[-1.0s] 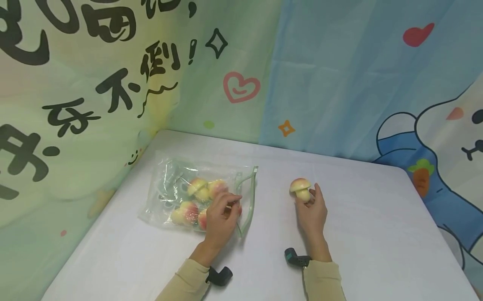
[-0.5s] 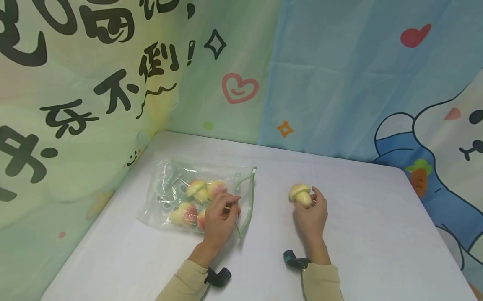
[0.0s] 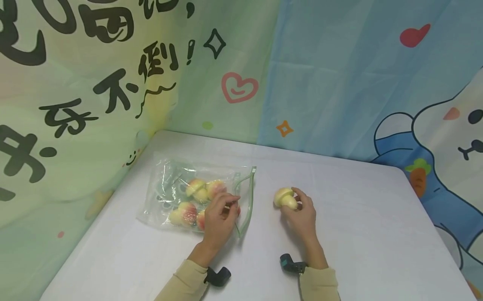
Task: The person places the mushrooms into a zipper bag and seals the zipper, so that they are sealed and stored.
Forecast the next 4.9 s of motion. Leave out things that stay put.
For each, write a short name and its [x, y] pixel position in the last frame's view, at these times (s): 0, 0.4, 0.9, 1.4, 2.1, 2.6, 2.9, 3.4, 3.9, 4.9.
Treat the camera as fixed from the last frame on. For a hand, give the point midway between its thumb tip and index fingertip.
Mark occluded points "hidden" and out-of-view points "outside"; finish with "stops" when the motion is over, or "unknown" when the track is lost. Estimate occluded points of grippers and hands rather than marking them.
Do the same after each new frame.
yellow and red toy mushroom: [285, 199] [264, 203] [249, 207] [240, 209] hidden hidden hidden [226, 213] stops
left hand: [244, 200] [243, 200] [244, 200] [244, 200] [247, 203] [247, 202] [249, 203] [254, 210] [252, 202] [256, 171]
right hand: [293, 197] [272, 201] [261, 204] [250, 208] [241, 215] [251, 205] [267, 198] [266, 177] [261, 173] [257, 176]

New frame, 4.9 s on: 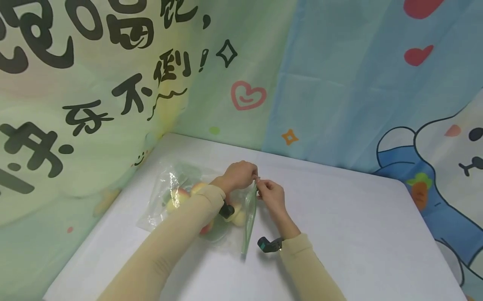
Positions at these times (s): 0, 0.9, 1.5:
right hand: [262, 181] [257, 234] [256, 252]

